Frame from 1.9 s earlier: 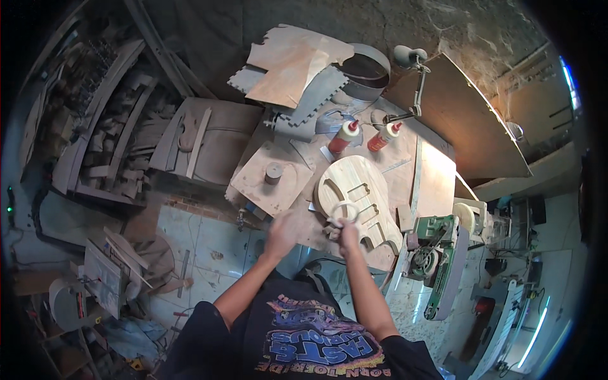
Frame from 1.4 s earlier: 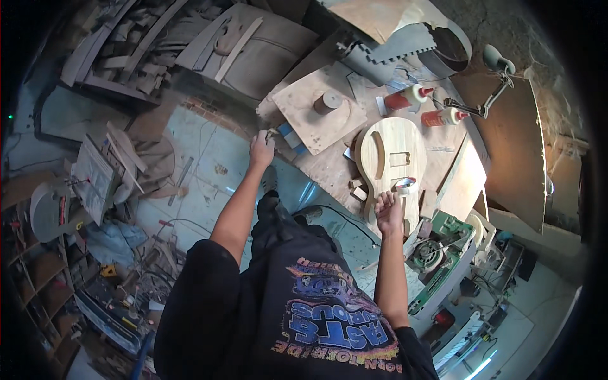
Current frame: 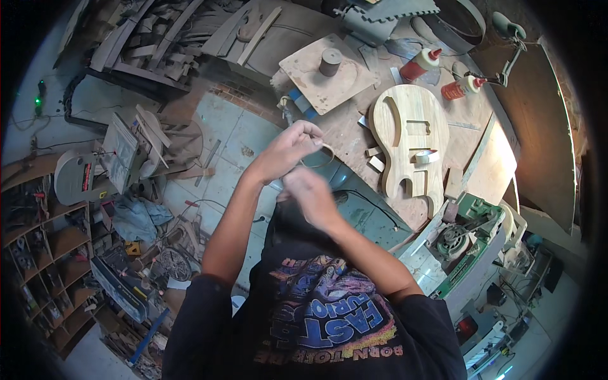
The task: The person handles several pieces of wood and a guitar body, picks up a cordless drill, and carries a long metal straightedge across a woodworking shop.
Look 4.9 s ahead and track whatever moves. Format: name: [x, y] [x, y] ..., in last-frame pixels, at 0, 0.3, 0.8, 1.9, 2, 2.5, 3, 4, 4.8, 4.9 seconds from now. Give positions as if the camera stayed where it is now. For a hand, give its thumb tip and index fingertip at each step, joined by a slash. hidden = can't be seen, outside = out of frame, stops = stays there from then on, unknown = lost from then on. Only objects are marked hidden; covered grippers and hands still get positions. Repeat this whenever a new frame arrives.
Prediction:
beige power cord: [323, 152] [289, 148] [264, 71] [285, 42] [296, 36] [312, 34] [279, 54] [277, 44] [281, 125] [289, 120]
left hand: [318, 142]/[320, 139] [284, 152]/[285, 144] [179, 124]/[181, 132] [213, 76]/[217, 83] [220, 60]/[223, 69] [242, 46]/[239, 51] [200, 71]/[200, 78] [223, 47]/[225, 53] [270, 176]/[267, 181] [280, 181]/[275, 184]
right hand: [289, 179]/[284, 189] [294, 156]/[299, 150] [397, 68]/[396, 71] [356, 108]/[372, 112] [361, 106]/[374, 110] [376, 90]/[376, 88] [353, 116]/[363, 115] [329, 145]/[328, 146] [280, 166]/[266, 175] [285, 154]/[280, 160]

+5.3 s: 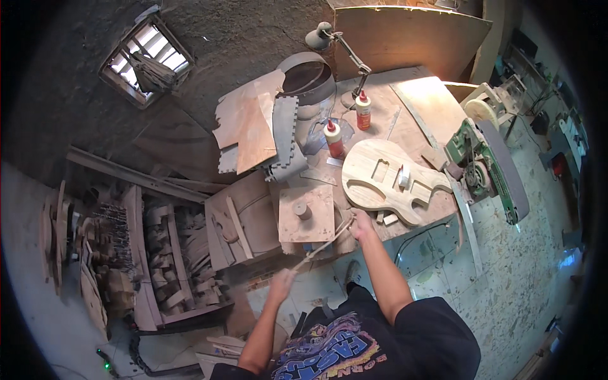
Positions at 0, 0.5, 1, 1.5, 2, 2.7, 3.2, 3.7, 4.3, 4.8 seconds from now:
spindle sander with square wooden top: [306, 214] [306, 214] [306, 214] [306, 214] [306, 214] [304, 219] [307, 215] [250, 267] [140, 320] [138, 318]
beige power cord: [321, 247] [274, 214] [337, 186] [333, 252] [333, 265] [339, 251] [344, 240] [299, 277] [172, 313] [157, 314]
left hand: [295, 274]/[291, 276] [271, 214]/[265, 219] [286, 208]/[283, 214] [299, 261]/[302, 264] [335, 263]/[342, 265] [277, 231]/[289, 230] [278, 202]/[294, 210] [241, 268]/[249, 264] [154, 332]/[152, 329] [140, 331]/[138, 329]
right hand: [352, 208]/[351, 209] [338, 195]/[338, 187] [338, 186]/[343, 192] [348, 249]/[349, 259] [366, 260]/[365, 264] [334, 191]/[331, 197] [339, 185]/[337, 190] [273, 233]/[273, 242] [147, 290]/[152, 292] [137, 293]/[140, 293]

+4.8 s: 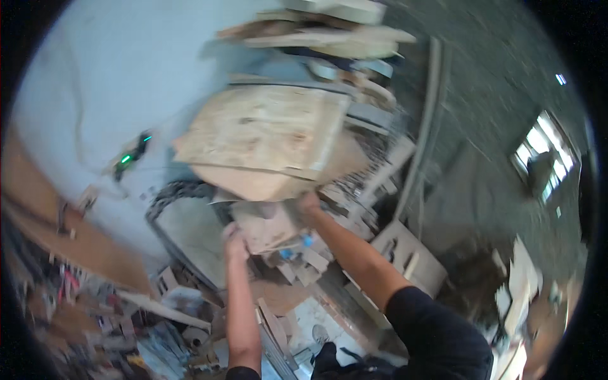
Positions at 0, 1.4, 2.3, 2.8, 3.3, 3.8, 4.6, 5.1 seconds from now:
masking tape roll: hidden outside [460, 364] [450, 369] [454, 373] [454, 376] stops
left hand: [242, 230]/[240, 223] [349, 370]/[343, 369] [457, 351]/[452, 353] [448, 363]/[441, 358] [446, 375]/[452, 360] unknown
right hand: [288, 194]/[287, 196] outside outside outside outside unknown

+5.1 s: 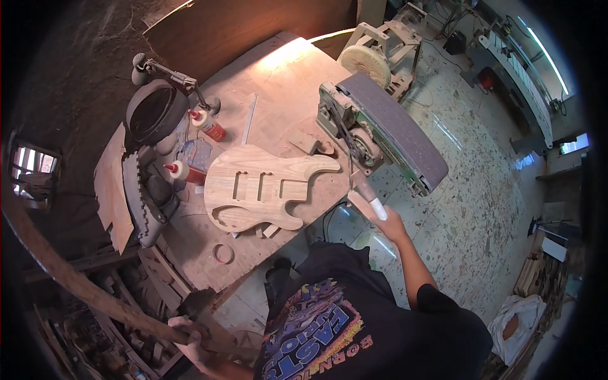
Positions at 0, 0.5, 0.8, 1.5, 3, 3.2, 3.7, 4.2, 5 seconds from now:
long metal straightedge: [114, 309] [105, 297] [82, 268] [93, 234] [126, 267] [112, 294] [101, 331] [109, 333] [98, 327]
white tube wrapped in sandpaper: [371, 198] [339, 186] [300, 132] [338, 133] [223, 222] [219, 213] [119, 158] [214, 288] [149, 262]
rectangular sanding block: [303, 142] [303, 142] [302, 145] [298, 155] [213, 262] [208, 251] [118, 195] [120, 202] [120, 202]
curled piece of dark sandpaper: [325, 148] [325, 148] [318, 157] [299, 180] [112, 181] stops
left hand: [195, 332]/[184, 322] [197, 331]/[187, 322] [196, 326]/[184, 317] [209, 315]/[200, 304] [212, 286]/[202, 281] [199, 302]/[193, 302] [171, 331]/[167, 333] [166, 335]/[163, 335] [163, 332]/[160, 333]
right hand: [374, 221]/[380, 218] [346, 202]/[350, 189] [309, 151]/[315, 141] [322, 155]/[318, 154] [226, 249]/[220, 248] [222, 239]/[218, 237] [124, 183]/[130, 182] [233, 276]/[225, 268] [165, 245]/[157, 237]

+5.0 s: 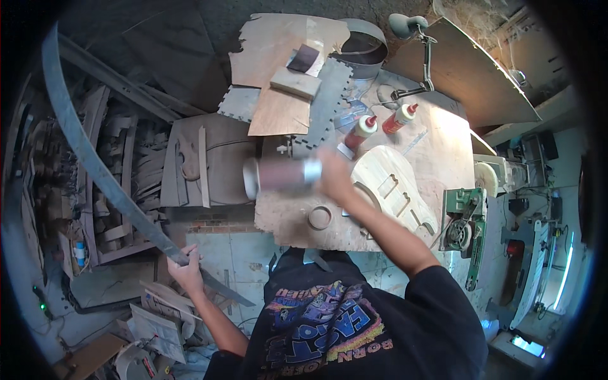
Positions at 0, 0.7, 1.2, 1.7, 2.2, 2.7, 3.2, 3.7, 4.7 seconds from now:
masking tape roll: [319, 218] [286, 162] [301, 73] [307, 76] hidden hidden hidden hidden hidden
long metal straightedge: [114, 190] [123, 172] [121, 146] [246, 65] [489, 231] [483, 330] [493, 345] [496, 356] [497, 373]
white tube wrapped in sandpaper: [285, 176] [281, 218] [285, 85] [380, 223] [417, 314] [433, 363] [406, 370] hidden hidden
left hand: [194, 250]/[186, 247] [189, 241]/[178, 235] [194, 238]/[183, 232] [261, 223]/[250, 208] [420, 280]/[412, 279] [459, 329]/[452, 328] [482, 338]/[478, 336] [491, 349]/[488, 347] [496, 363]/[496, 361]
right hand: [311, 174]/[314, 160] [302, 189]/[302, 183] [308, 97]/[318, 88] [373, 240]/[379, 242] [411, 322]/[403, 321] [429, 361]/[426, 360] [407, 368]/[401, 368] [403, 373]/[398, 374] [441, 379]/outside

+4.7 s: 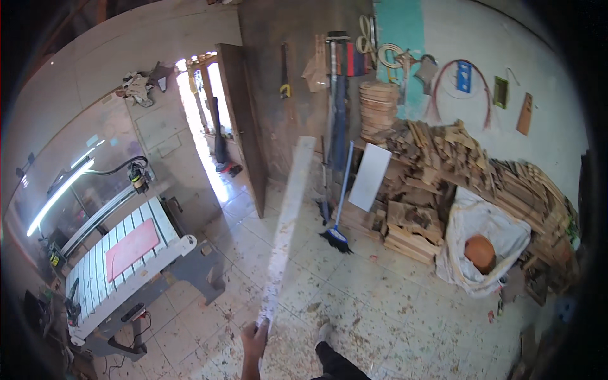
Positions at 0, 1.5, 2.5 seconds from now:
long metal straightedge: [282, 242] [321, 89] [330, 80]
white tube wrapped in sandpaper: hidden [337, 60] [338, 45]
left hand: [265, 322]/[263, 336] [307, 128]/[303, 134] [327, 109]/[324, 114]
right hand: [397, 375]/[402, 372] [327, 67]/[332, 63] [334, 51]/[339, 49]

